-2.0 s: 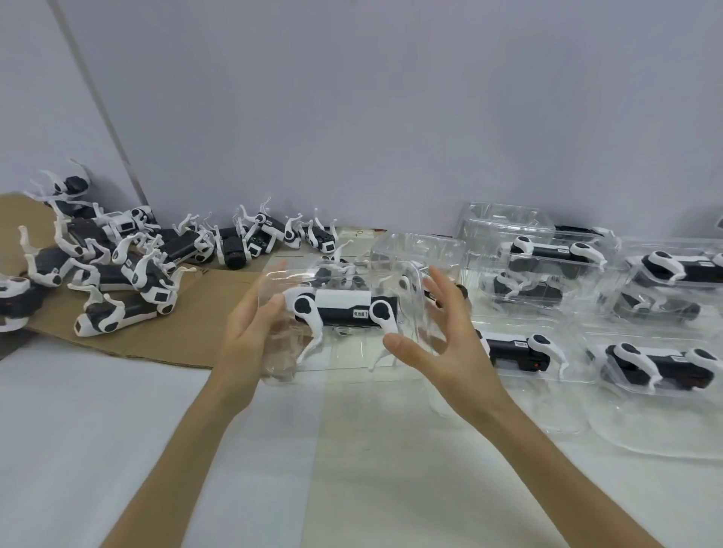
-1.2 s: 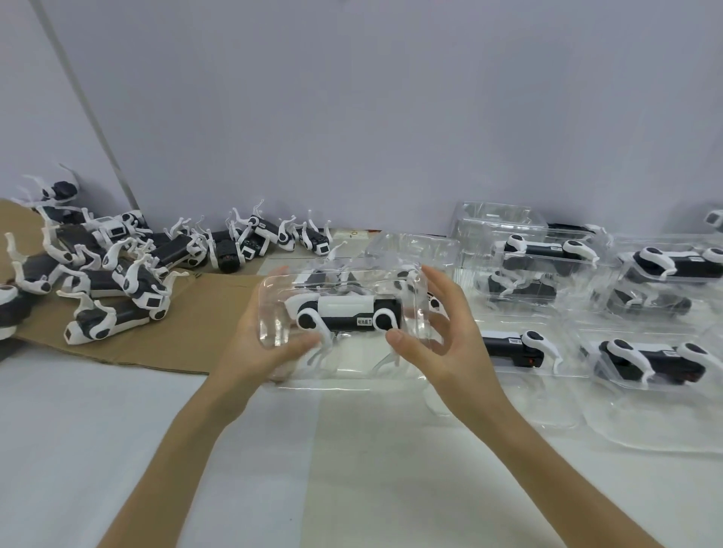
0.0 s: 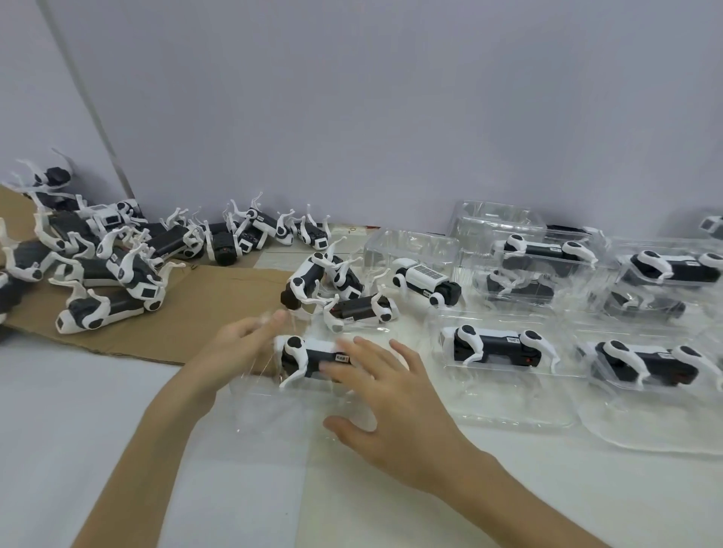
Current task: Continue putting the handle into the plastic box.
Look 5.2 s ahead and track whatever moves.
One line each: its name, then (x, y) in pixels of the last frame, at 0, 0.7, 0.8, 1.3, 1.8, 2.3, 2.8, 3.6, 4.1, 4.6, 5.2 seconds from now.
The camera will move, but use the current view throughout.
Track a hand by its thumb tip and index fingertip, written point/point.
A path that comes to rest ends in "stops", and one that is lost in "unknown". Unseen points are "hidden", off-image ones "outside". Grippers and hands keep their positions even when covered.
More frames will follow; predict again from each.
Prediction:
black and white robot dog toy: (320, 359) (337, 322) (354, 292) (498, 273) (493, 302) (369, 362) (337, 322) (640, 304) (658, 315) (665, 316) (665, 316)
clear plastic tray: (311, 379) (326, 337) (340, 306) (494, 291) (489, 322) (361, 374) (328, 339) (635, 322) (656, 333) stops
black and white robot dog toy: (426, 284) (426, 284) (426, 284) (426, 284) (426, 284) (426, 284) (426, 284) (426, 284) (426, 284) (413, 273) (390, 271)
left hand: (282, 307)/(285, 330) (201, 284)/(219, 288) (204, 287)/(222, 290) (244, 295)/(262, 303) (266, 303)/(288, 314) (300, 294)/(318, 319) (252, 281)/(292, 296) (277, 298)/(307, 314) (278, 302)/(307, 319) (298, 316)/(318, 328) (329, 329)/(342, 323)
right hand: (322, 415)/(316, 361) (360, 359)/(359, 345) (385, 326)/(383, 315) (533, 308)/(526, 301) (528, 338)/(521, 327) (387, 420)/(376, 405) (366, 365)/(362, 352) (684, 342)/(695, 340) (708, 308)/(668, 271) (415, 284)/(421, 263) (425, 258)/(418, 257)

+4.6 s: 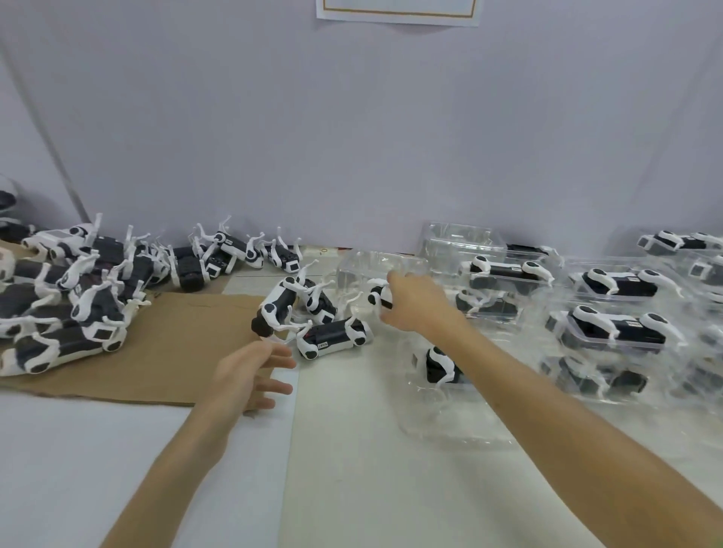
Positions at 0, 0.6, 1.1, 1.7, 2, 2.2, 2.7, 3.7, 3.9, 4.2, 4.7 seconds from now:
black and white robot dog toy: (385, 296) (363, 294) (366, 288) (348, 261) (354, 264) (352, 264) (393, 267) stops
black and white robot dog toy: (333, 337) (333, 337) (336, 328) (319, 306) (322, 303) (317, 301) (252, 290) (259, 281) stops
black and white robot dog toy: (277, 307) (277, 307) (268, 304) (272, 293) (273, 291) (268, 289) hidden hidden hidden hidden hidden
black and white robot dog toy: (320, 304) (320, 304) hidden hidden hidden hidden (301, 271) hidden hidden hidden hidden
stack of clear plastic trays: (378, 268) (378, 268) (353, 256) (365, 244) (367, 239) (370, 193) (443, 216) (370, 189) (383, 184) (433, 175) (451, 233)
clear plastic tray: hidden hidden hidden hidden hidden hidden hidden hidden (354, 210) (334, 239) (315, 263)
left hand: (270, 345)/(292, 356) (303, 358)/(316, 351) (347, 338)/(345, 271) (338, 290)/(332, 253) (348, 286)/(338, 250) (344, 286)/(334, 259) (270, 278)/(270, 257) (374, 202)/(365, 210) (361, 215)/(369, 219) (318, 248)/(324, 241) (295, 290)/(302, 283)
right hand: (388, 306)/(393, 285) (396, 280)/(390, 279) (380, 259)/(367, 256) (379, 250)/(374, 239) (381, 240)/(373, 239) (387, 188)/(378, 187) (460, 218)/(448, 219) (364, 193)/(376, 194) (378, 191)/(387, 192) (442, 190)/(445, 173) (462, 236)/(462, 230)

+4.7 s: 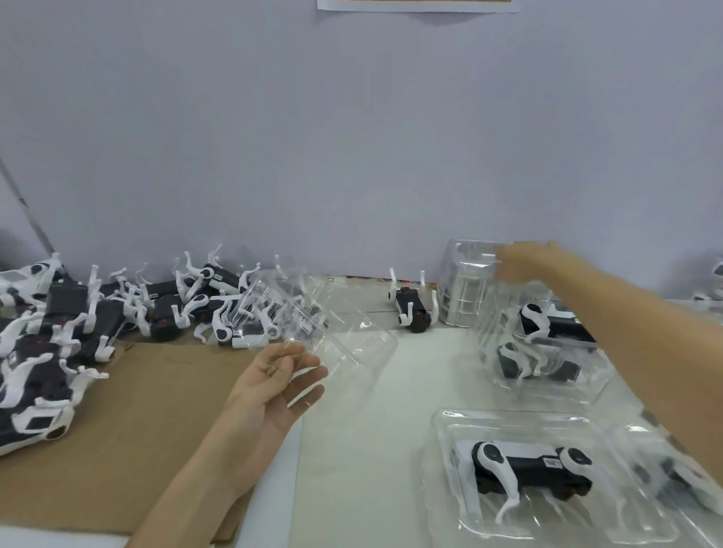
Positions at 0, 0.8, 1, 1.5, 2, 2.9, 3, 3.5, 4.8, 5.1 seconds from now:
black and white robot dog toy: (412, 308) (412, 308) (412, 308) (404, 314) (394, 320) (225, 416) (230, 418) (344, 393) (308, 409) (300, 443)
stack of clear plastic trays: (486, 266) (503, 267) stops
clear plastic tray: (316, 328) (258, 365) (292, 457) (327, 504) (327, 501) outside outside outside outside outside
left hand: (290, 362)/(300, 350) (253, 440)/(244, 391) (194, 416)/(222, 389) (270, 435)/(263, 395) (273, 457)/(266, 404) (205, 418)/(182, 358) (213, 414)/(193, 355) (237, 469)/(281, 389) (250, 451)/(259, 423) (232, 446)/(243, 400)
right hand: (498, 269)/(497, 259) (315, 387)/(307, 383) (319, 464)/(313, 461) (402, 323)/(393, 281) (405, 300)/(405, 301) (280, 408)/(275, 348) (248, 455)/(254, 368) (370, 369)/(362, 375) (334, 378)/(331, 364) (329, 407)/(318, 398)

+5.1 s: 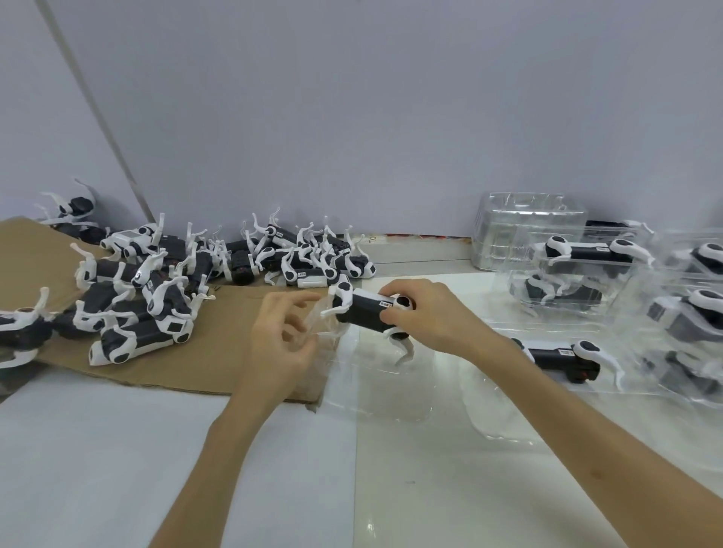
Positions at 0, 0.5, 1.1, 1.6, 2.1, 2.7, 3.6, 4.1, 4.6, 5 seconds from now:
black and white robot dog toy: (371, 311) (373, 326) (370, 330) (375, 337) (353, 334) (423, 202) (428, 231) stops
stack of clear plastic trays: (532, 212) (532, 212) (532, 212) (532, 212) (532, 212) (532, 212) (512, 212) (516, 205) (410, 187) (348, 280)
clear plastic tray: (371, 367) (370, 366) (373, 356) (373, 356) (369, 353) (427, 214) (427, 245) stops
left hand: (314, 335)/(324, 296) (318, 331)/(341, 308) (317, 338)/(350, 335) (317, 340)/(354, 341) (313, 329)/(343, 312) (310, 321)/(331, 322) (345, 323)/(370, 325) (342, 324)/(371, 330) (357, 315)/(367, 303) (335, 303)/(355, 291)
right hand: (384, 308)/(375, 302) (389, 326)/(377, 311) (386, 305)/(391, 309) (399, 322)/(393, 312) (351, 366)/(340, 340) (440, 217)/(423, 204) (505, 216)/(502, 207) (528, 209)/(518, 210) (412, 183)/(417, 178) (346, 289)/(356, 281)

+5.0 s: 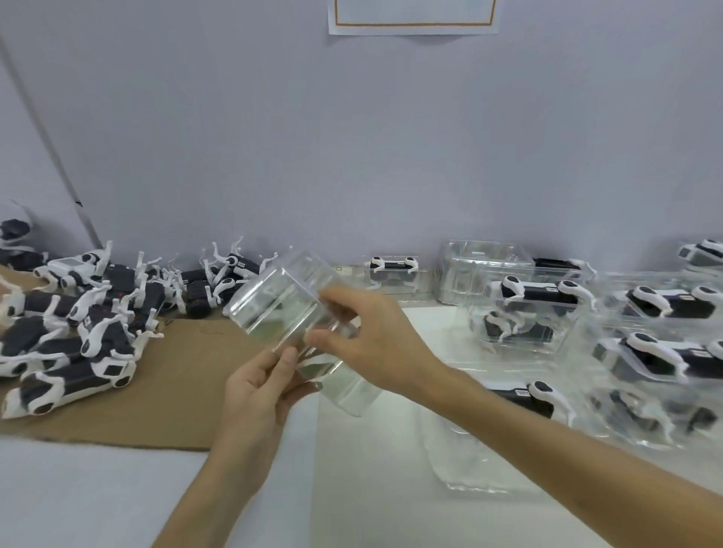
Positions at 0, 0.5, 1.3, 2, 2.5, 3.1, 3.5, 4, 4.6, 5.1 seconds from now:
black and white robot dog toy: (319, 298) (319, 298) (319, 298) (319, 298) (319, 298) (319, 298) (319, 298) (319, 298) (338, 268) (377, 276)
stack of clear plastic trays: (305, 328) (324, 359) (332, 351) (330, 344) (374, 276) (478, 226) (477, 250) (488, 250) stops
clear plastic tray: hidden hidden hidden (317, 373) (305, 333) (302, 340) (287, 353) (304, 362) (341, 396) (348, 444)
left hand: (293, 348)/(314, 335) (309, 364)/(324, 352) (314, 358)/(332, 340) (332, 367)/(334, 374) (297, 350)/(312, 351) (277, 356)/(295, 361) (264, 354)/(283, 350) (256, 395)/(202, 362) (262, 350)/(254, 328) (289, 370)/(285, 352)
right hand: (304, 334)/(315, 325) (318, 363)/(324, 302) (326, 346)/(335, 307) (340, 350)/(343, 344) (380, 270)/(381, 269) (488, 231)/(482, 229) (470, 234)/(464, 226) (329, 316)/(345, 287) (328, 260)/(345, 242) (367, 235)/(346, 264)

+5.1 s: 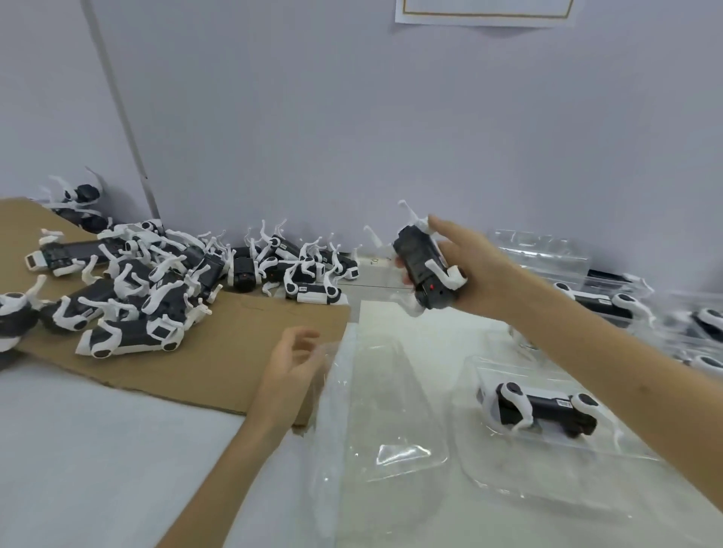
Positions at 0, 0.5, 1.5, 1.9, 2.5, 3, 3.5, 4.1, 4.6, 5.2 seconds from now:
black and white robot dog toy: (426, 267) (345, 397) (345, 444) (355, 459) (362, 452) (374, 402) (372, 362) (353, 358) (374, 273) (429, 235)
clear plastic tray: (378, 429) (356, 483) (356, 500) (358, 494) (355, 474) (367, 426) (369, 380) (363, 378) (368, 293) (433, 251)
left hand: (331, 348)/(327, 332) (337, 382)/(355, 369) (360, 379)/(370, 381) (361, 381)/(370, 366) (362, 380)/(375, 364) (341, 346)/(346, 331) (358, 364)/(325, 332) (357, 368)/(320, 324) (283, 331)/(289, 312) (325, 354)/(328, 327)
right hand: (420, 225)/(395, 252) (370, 388)/(334, 373) (367, 440)/(318, 416) (374, 453)/(334, 437) (387, 417)/(371, 397) (400, 373)/(398, 363) (397, 351)/(406, 347) (361, 413)/(349, 369) (384, 291)/(358, 277) (419, 247)/(412, 228)

